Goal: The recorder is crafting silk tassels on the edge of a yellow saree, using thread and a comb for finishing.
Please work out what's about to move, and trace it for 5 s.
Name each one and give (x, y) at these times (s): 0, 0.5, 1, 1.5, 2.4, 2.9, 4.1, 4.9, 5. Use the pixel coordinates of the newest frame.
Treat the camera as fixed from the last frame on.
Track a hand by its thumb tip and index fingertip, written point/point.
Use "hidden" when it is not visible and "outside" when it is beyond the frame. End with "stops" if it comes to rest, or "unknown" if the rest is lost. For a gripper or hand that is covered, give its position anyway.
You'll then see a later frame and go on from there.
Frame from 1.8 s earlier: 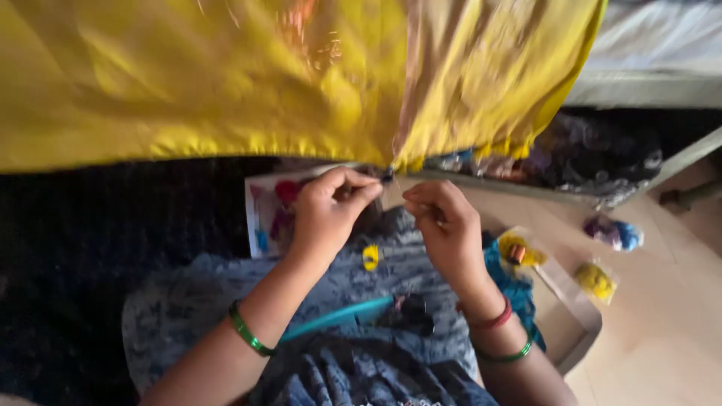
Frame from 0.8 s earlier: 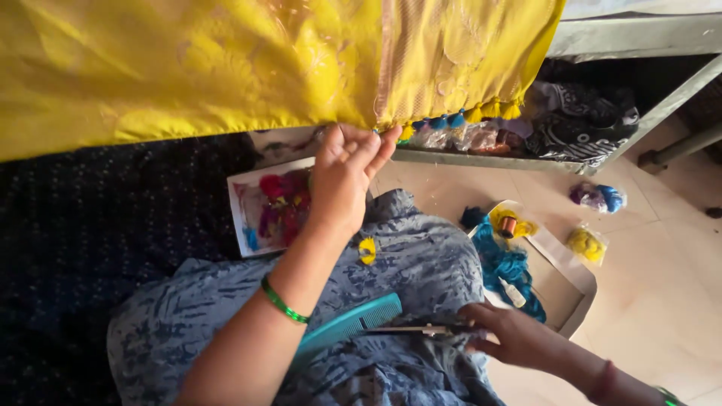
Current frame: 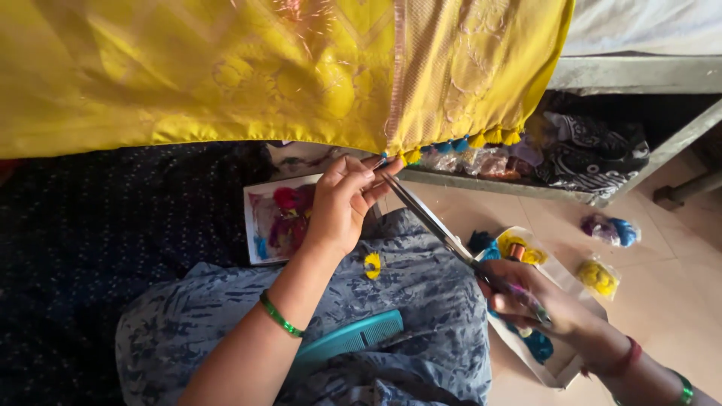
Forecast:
black-handled scissors: (453, 244) (475, 228) (475, 193) (464, 190) (418, 293) (424, 286) (404, 294) (505, 215) (503, 207)
sewing needle: (381, 172) (376, 187) (370, 178) (375, 184) (355, 223) hidden hidden hidden hidden
yellow silk saree: (310, 70) (310, 70) (310, 70) (310, 70) (310, 70) (310, 70) (310, 70) (306, 95) (310, 91)
left hand: (367, 170)/(363, 175) (363, 181)/(364, 169) (365, 191)/(368, 190) (368, 195)/(370, 195) (348, 236)/(350, 233) (384, 269)/(379, 267) (389, 149)/(395, 153) (389, 159)/(392, 169) (386, 166)/(387, 162)
right hand: (496, 303)/(485, 300) (499, 280)/(512, 259) (525, 242)/(544, 214) (528, 238)/(536, 209) (444, 318)/(438, 294) (472, 271)/(464, 264) (435, 338)/(434, 313) (527, 274)/(549, 246) (528, 266)/(548, 239)

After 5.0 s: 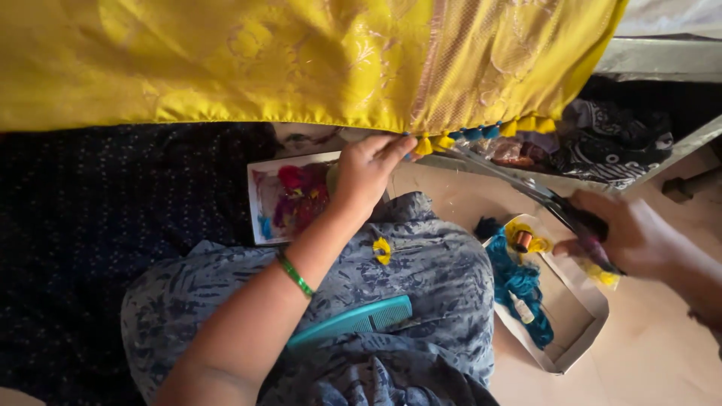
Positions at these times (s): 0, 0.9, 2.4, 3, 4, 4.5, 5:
black-handled scissors: (536, 192) (494, 195) (576, 204) (559, 181) (419, 325) (412, 334) (412, 334)
yellow silk saree: (333, 59) (337, 48) (358, 40) (365, 37) (363, 52) (403, 125) (403, 125)
left hand: (412, 144)/(413, 140) (384, 169)/(384, 154) (457, 139)/(455, 134) (459, 146)/(458, 122) (416, 135)/(423, 126) (321, 222)/(321, 208) (259, 253)/(262, 251)
right hand: (554, 254)/(578, 226) (534, 227)/(544, 226) (623, 258)/(617, 214) (625, 228)/(622, 209) (469, 320)/(456, 298) (594, 313)/(586, 303) (554, 313)/(559, 312)

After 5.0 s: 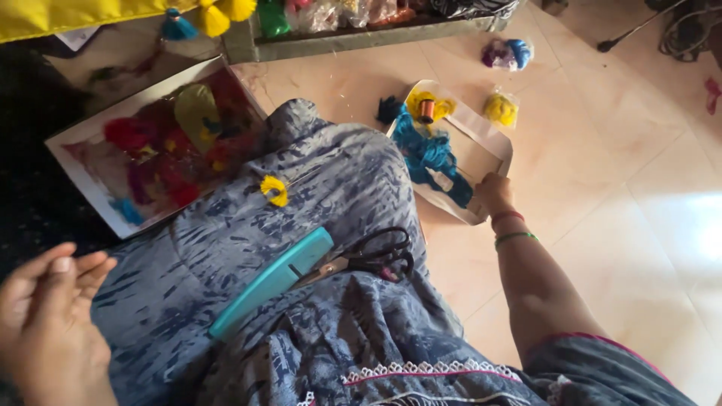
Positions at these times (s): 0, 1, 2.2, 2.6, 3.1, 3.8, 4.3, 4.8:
teal plastic comb: (273, 281) (273, 281) (273, 281) (263, 276) (418, 150) (404, 142) (384, 157) (387, 164)
length of blue silk threads: hidden hidden (190, 272) (249, 206) (311, 137) (330, 193) (326, 193) (323, 208)
left hand: (67, 261)/(72, 255) (163, 207)/(173, 195) (218, 218)/(215, 201) (233, 107)/(214, 71) (307, 116)/(312, 112) (284, 234)/(289, 239) (267, 232)/(270, 234) (261, 239)/(264, 242)

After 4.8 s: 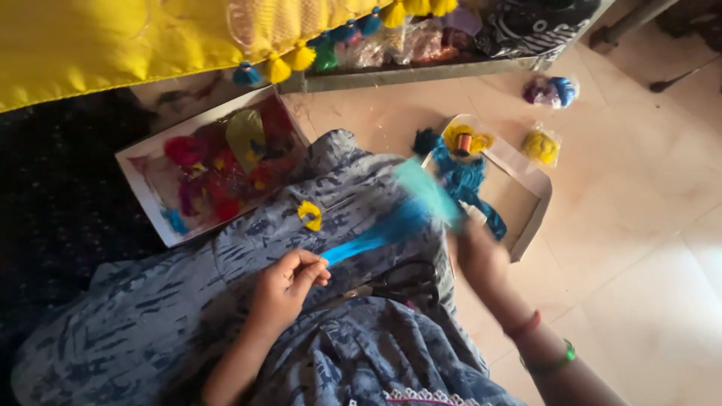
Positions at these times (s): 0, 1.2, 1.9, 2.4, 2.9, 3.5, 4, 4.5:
teal plastic comb: (432, 196) (338, 267) stops
length of blue silk threads: (376, 236) (245, 224) (233, 196) (236, 233) (236, 219) (376, 153) (311, 170) hidden
sewing needle: hidden hidden hidden (207, 86) (256, 151) hidden hidden hidden
left hand: (320, 264)/(321, 267) (243, 162)/(253, 136) (301, 254)/(297, 238) (230, 154)/(244, 115) (243, 177)/(235, 153) (315, 226)/(311, 227) (219, 121)/(236, 121) (213, 143)/(214, 119)
right hand: (460, 234)/(462, 224) (234, 108)/(224, 88) unknown

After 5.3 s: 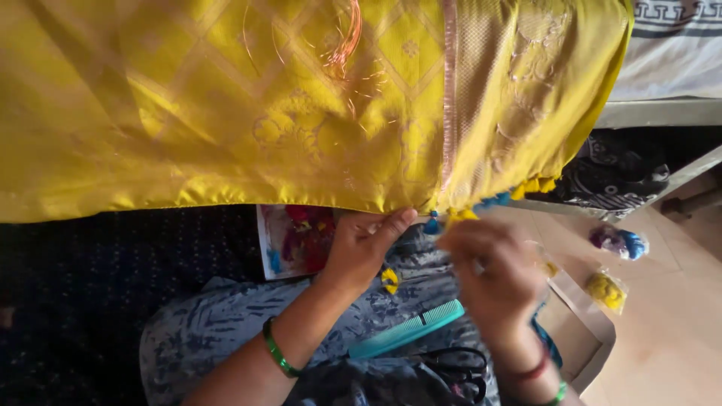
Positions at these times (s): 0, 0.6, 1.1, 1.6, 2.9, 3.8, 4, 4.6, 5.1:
teal plastic comb: (407, 329) (407, 329) (407, 329) (407, 329) (407, 329) (437, 287) (481, 218) (481, 221) (400, 363)
length of blue silk threads: hidden (403, 232) (420, 211) (493, 156) (400, 243) (395, 224) (382, 246) (385, 248) (403, 244)
yellow silk saree: (341, 107) (335, 106) (328, 112) (324, 104) (332, 145) (335, 100) (323, 93) (329, 95) (339, 97)
left hand: (408, 213)/(418, 217) (405, 204)/(422, 206) (405, 203)/(426, 200) (401, 210)/(417, 213) (394, 212)/(395, 210) (409, 192)/(415, 191) (407, 195)/(411, 189) (406, 199)/(407, 187) (411, 221)/(416, 222)
right hand: (443, 233)/(447, 234) (447, 196)/(454, 196) (516, 144)/(522, 140) (692, 123)/(674, 126) (410, 217)/(407, 225) (440, 313)/(415, 296) (472, 251)/(440, 224) (456, 247)/(439, 237) (419, 355)/(400, 342)

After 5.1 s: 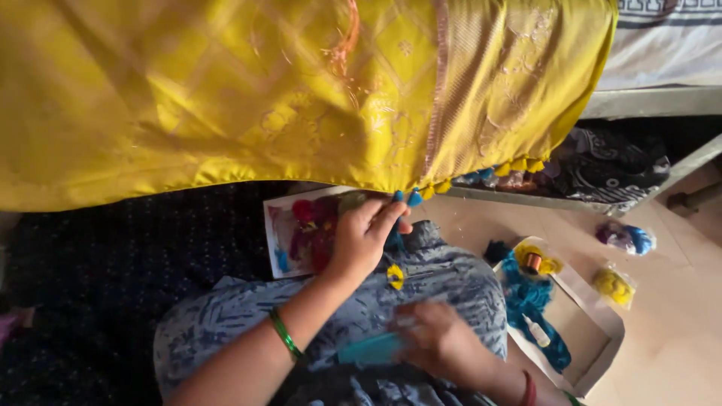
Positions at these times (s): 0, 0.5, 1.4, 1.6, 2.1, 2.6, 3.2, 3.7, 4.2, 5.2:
teal plastic comb: (395, 345) (383, 336) stops
length of blue silk threads: (395, 229) (377, 246) hidden hidden (385, 221) (374, 222) (376, 243) (379, 215) (371, 235) (367, 239)
yellow silk saree: (333, 92) (313, 77) (309, 89) (304, 88) (307, 82) (309, 89) (316, 98) (316, 102) (304, 101) (312, 90)
left hand: (401, 207)/(407, 208) (382, 212)/(376, 197) (402, 198)/(405, 199) (399, 197)/(404, 195) (389, 186)/(398, 190) (365, 178)/(375, 181) (384, 192)/(395, 197) (376, 192)/(387, 198) (391, 205)/(389, 210) (379, 203)/(383, 206)
right hand: (412, 336)/(394, 323) (400, 184)/(387, 193) (440, 82)/(445, 71) (320, 24)/outside (404, 228)/(396, 219) (641, 225)/(638, 229) (401, 255)/(393, 206) (407, 256)/(406, 233) (403, 180)/(399, 177) (392, 199)/(391, 180)

